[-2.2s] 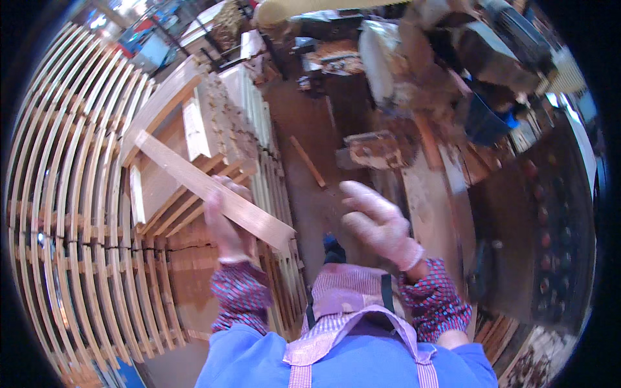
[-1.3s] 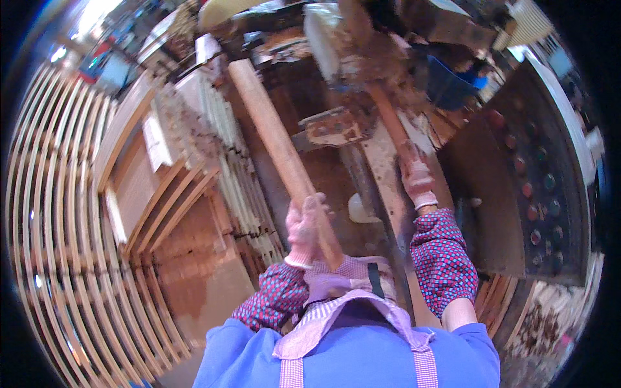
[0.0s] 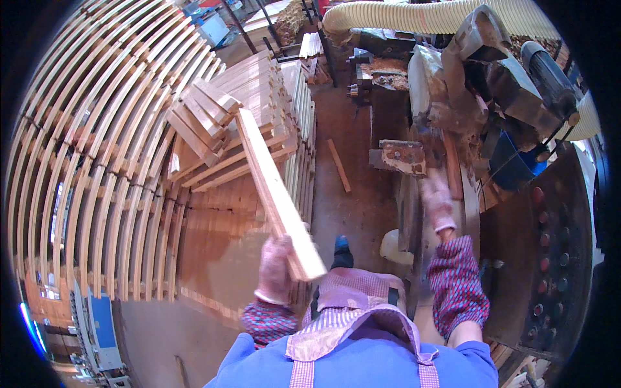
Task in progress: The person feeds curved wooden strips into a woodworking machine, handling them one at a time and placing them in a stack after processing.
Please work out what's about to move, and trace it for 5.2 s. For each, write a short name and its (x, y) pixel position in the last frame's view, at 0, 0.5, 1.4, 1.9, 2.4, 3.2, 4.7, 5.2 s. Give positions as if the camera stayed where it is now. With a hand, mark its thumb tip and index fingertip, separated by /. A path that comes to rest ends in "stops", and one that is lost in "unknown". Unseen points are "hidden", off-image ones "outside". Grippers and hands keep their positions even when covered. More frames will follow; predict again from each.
curved wooden strip: (281, 194) (421, 220) (445, 160) hidden hidden hidden hidden hidden
curved wooden strip: (272, 198) (364, 184) (386, 181) (452, 198) (442, 155) hidden hidden hidden
curved wooden strip: (193, 136) (193, 136) (193, 136) (195, 142) (194, 161) (440, 262) hidden hidden
curved wooden strip: (188, 140) (188, 140) (188, 140) (191, 145) (189, 165) (381, 204) (452, 166) (457, 148)
curved wooden strip: (199, 125) (199, 125) (199, 125) (199, 125) (199, 125) (199, 125) (197, 138) (303, 178)
curved wooden strip: (195, 129) (195, 129) (195, 129) (195, 129) (195, 129) (195, 129) (192, 140) (289, 183)
left hand: (292, 238)/(301, 227) (379, 263)/(378, 238) (376, 246)/(370, 215) (196, 141)/(199, 141) (197, 167)/(205, 159) (385, 231)/(378, 218) (194, 136)/(199, 138) (322, 213)/(314, 201)
right hand: (423, 189)/(427, 175) (411, 311)/(426, 290) (392, 280)/(415, 250) (449, 257)/(462, 243) (405, 197)/(412, 180) (418, 317)/(435, 304) (456, 192)/(460, 177) (340, 266)/(342, 230)

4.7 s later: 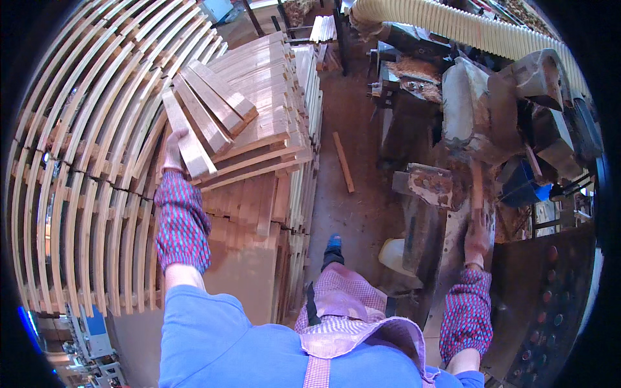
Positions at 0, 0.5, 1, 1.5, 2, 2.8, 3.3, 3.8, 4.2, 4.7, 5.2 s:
curved wooden strip: (476, 199) (503, 207) hidden hidden hidden hidden hidden hidden hidden hidden hidden
curved wooden strip: (191, 133) (342, 247) (469, 279) (490, 221) hidden hidden hidden hidden hidden hidden hidden
curved wooden strip: (184, 136) (318, 243) (405, 244) (418, 209) (437, 277) (468, 257) (495, 220) hidden hidden hidden hidden
curved wooden strip: (204, 113) (204, 113) (204, 113) (204, 113) (200, 111) (195, 154) (397, 196) (463, 271) (477, 204) (483, 180) hidden
curved wooden strip: (199, 116) (199, 116) (199, 116) (199, 116) (195, 115) (194, 156) (408, 211) (434, 246) (430, 232) (459, 291) (478, 212)
left hand: (187, 130)/(194, 131) (343, 258)/(332, 237) (392, 260)/(391, 248) (412, 268)/(410, 241) (197, 120)/(197, 125) (189, 182)/(199, 167) (390, 268)/(381, 237) (407, 268)/(404, 258) (410, 264)/(409, 250) (267, 132)/(243, 119) (223, 95)/(226, 98)
right hand: (474, 224)/(480, 209) (355, 316)/(365, 283) (441, 319)/(451, 307) (406, 305)/(430, 276) (425, 351)/(439, 341) (456, 283)/(466, 273) (393, 291)/(413, 252) (434, 317)/(450, 306) (461, 245)/(471, 232) (419, 343)/(441, 332) (468, 251)/(480, 237)

